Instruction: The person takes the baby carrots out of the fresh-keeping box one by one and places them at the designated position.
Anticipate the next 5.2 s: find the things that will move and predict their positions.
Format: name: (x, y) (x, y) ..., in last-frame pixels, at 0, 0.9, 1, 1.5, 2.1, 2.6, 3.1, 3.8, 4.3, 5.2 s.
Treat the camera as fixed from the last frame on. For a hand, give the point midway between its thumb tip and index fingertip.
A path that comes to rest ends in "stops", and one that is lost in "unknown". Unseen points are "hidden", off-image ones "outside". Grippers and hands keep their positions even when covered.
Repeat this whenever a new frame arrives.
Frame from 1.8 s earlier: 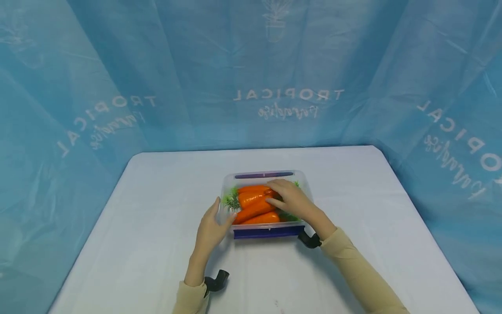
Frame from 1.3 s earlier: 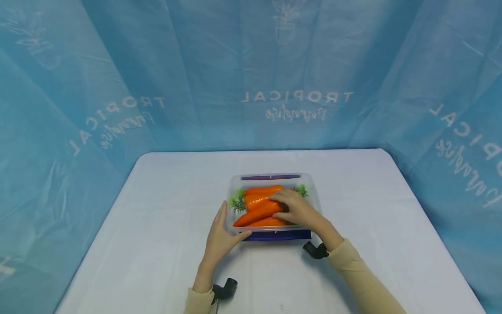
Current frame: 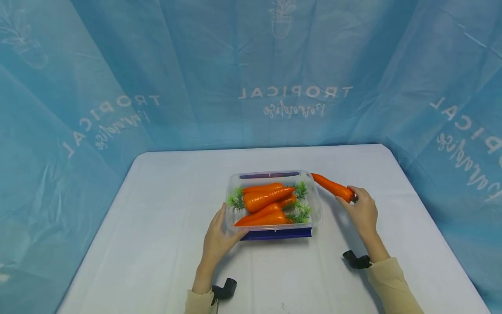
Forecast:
orange carrot with green leaves: (336, 188) (331, 201) (331, 201) (329, 209) stops
orange carrot with green leaves: (266, 198) (266, 198) (266, 198) (266, 198) (266, 198) (266, 198) (265, 201) (267, 198) (293, 182) (338, 174)
right hand: (336, 192) (328, 204) (328, 204) (328, 198) (301, 184) (274, 183) (269, 189) (273, 193) (297, 182) (341, 177)

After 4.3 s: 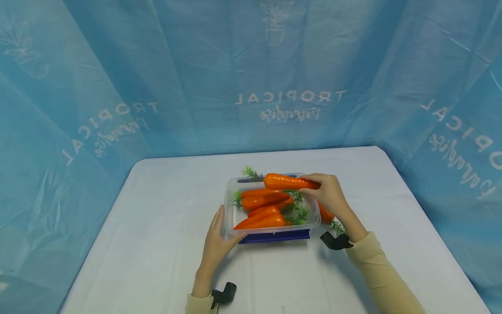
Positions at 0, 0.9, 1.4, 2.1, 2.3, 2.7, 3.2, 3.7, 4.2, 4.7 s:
orange carrot with green leaves: (288, 182) (332, 174) (340, 183) (340, 191) (337, 191) (335, 192) (339, 189) (339, 193) stops
right hand: (294, 184) (337, 179) (345, 188) (344, 194) (341, 197) (337, 202) (338, 196) (316, 185) (277, 202) (270, 216)

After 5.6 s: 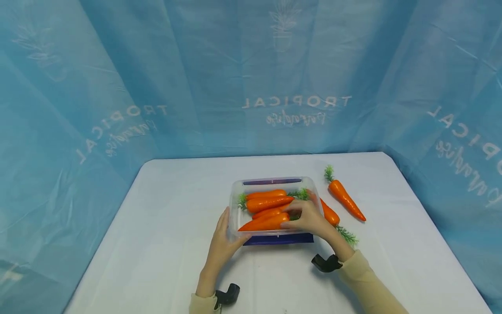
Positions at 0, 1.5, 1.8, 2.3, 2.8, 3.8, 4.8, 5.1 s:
orange carrot with green leaves: (267, 222) (317, 180) (331, 176) (352, 180) (358, 187) stops
right hand: (275, 218) (327, 186) (340, 183) (358, 187) (363, 193) (360, 200) (367, 194) (361, 186)

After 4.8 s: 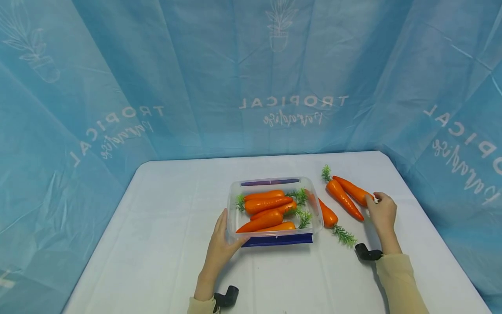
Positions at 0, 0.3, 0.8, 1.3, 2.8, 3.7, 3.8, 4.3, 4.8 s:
orange carrot with green leaves: (263, 222) (263, 222) (263, 222) (263, 222) (263, 218) (294, 182) (300, 180) (328, 175) (337, 185)
right hand: (365, 193) (359, 186) (308, 186) (278, 201) (270, 215) (303, 186) (309, 185) (334, 182) (341, 192)

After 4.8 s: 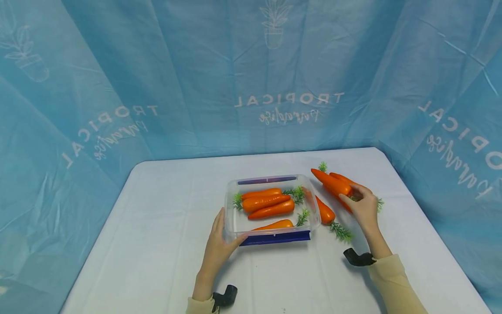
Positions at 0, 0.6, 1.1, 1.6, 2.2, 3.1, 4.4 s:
orange carrot with green leaves: (333, 182) (330, 194) (328, 196) stops
right hand: (338, 189) (334, 199) (333, 206) (336, 203) (317, 189) (276, 188) (270, 200)

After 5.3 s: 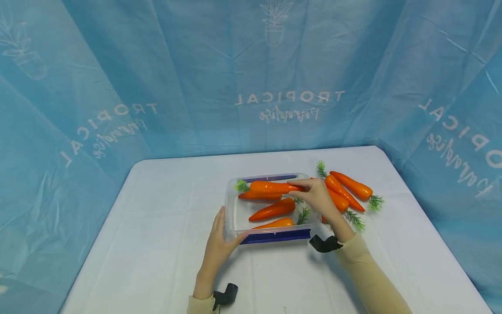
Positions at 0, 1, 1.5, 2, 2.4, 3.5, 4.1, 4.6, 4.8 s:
orange carrot with green leaves: (273, 188) (324, 171) (330, 180) (328, 187) (326, 190) (323, 195) (317, 186) stops
right hand: (283, 188) (333, 177) (338, 184) (335, 190) (331, 194) (328, 200) (320, 187) (295, 187) (289, 189)

